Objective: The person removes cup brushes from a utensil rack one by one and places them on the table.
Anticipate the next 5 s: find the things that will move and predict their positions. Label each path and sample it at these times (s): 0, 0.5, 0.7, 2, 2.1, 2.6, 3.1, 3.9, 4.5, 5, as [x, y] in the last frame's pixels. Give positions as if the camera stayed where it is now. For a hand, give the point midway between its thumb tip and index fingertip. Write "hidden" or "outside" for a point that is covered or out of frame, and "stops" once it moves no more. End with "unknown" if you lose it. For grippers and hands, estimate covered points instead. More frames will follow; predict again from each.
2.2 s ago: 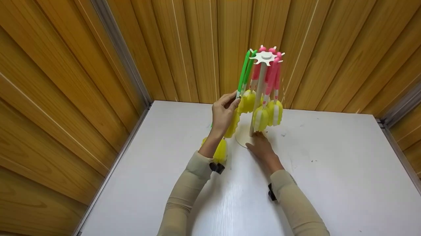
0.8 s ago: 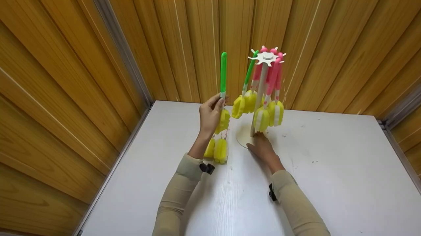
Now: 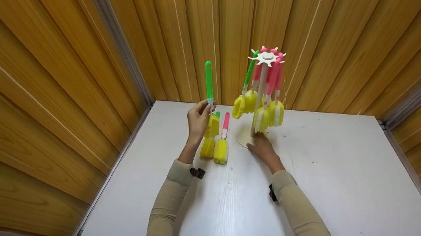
green-handled yellow sponge brush: [210, 101] [204, 106] [201, 110] [196, 123] [196, 123] [197, 125] [201, 126] [199, 126] [202, 128] [203, 129]
left hand: [215, 104] [208, 109] [205, 112] [199, 123] [199, 123] [200, 125] [203, 125] [202, 127] [204, 127] [206, 130]

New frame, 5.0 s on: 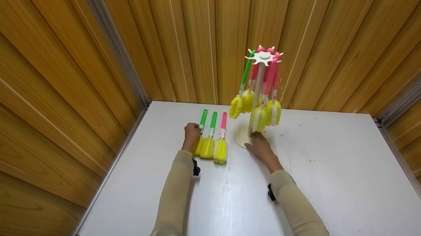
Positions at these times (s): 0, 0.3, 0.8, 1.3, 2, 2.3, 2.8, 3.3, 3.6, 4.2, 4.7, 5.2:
left hand: [204, 130] [202, 129] [202, 130] [203, 130] [204, 130] [209, 123] [229, 106] [245, 95] [247, 94] [246, 95] [244, 99] [242, 100]

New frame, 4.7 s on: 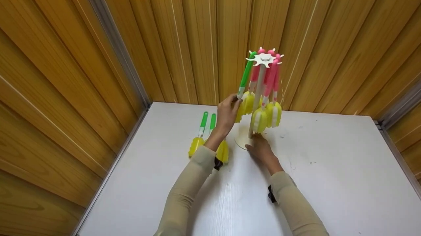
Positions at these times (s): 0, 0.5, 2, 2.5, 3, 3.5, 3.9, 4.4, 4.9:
green-handled yellow sponge brush: [241, 90] [239, 91] [237, 86] [234, 91] [228, 96] [220, 103] [212, 109] [207, 118] [198, 120]
left hand: [245, 100] [242, 102] [241, 98] [237, 102] [232, 107] [223, 114] [216, 119] [211, 128] [203, 129]

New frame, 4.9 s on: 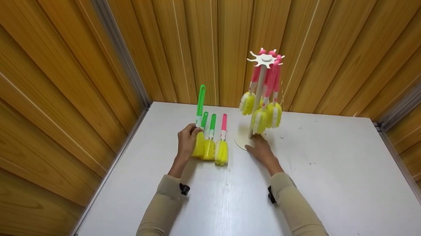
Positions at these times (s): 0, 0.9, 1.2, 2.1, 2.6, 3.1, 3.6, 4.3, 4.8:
green-handled yellow sponge brush: [199, 120] [183, 121] [181, 121] [183, 125] [190, 129] stops
left hand: [203, 129] [188, 128] [186, 128] [186, 130] [192, 133] [191, 134] [192, 130] [223, 112] [237, 106]

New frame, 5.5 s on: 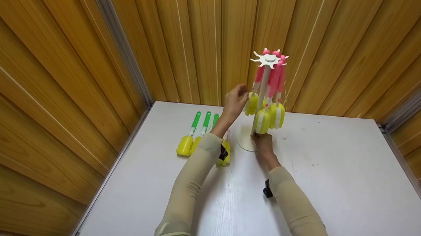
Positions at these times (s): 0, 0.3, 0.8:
left hand: [251, 92] [259, 88] [263, 85]

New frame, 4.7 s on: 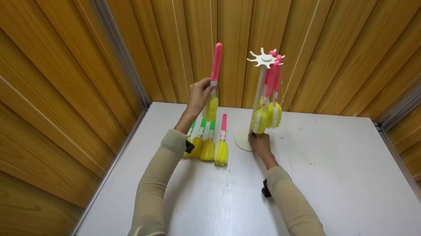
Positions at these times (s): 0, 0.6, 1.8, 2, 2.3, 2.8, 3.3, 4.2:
pink-handled yellow sponge brush: [214, 83] [196, 95] [170, 117] [170, 120] [171, 121] [175, 123] [182, 128] [181, 127]
left hand: [219, 84] [201, 96] [172, 117] [173, 120] [174, 121] [175, 123] [182, 127] [184, 128]

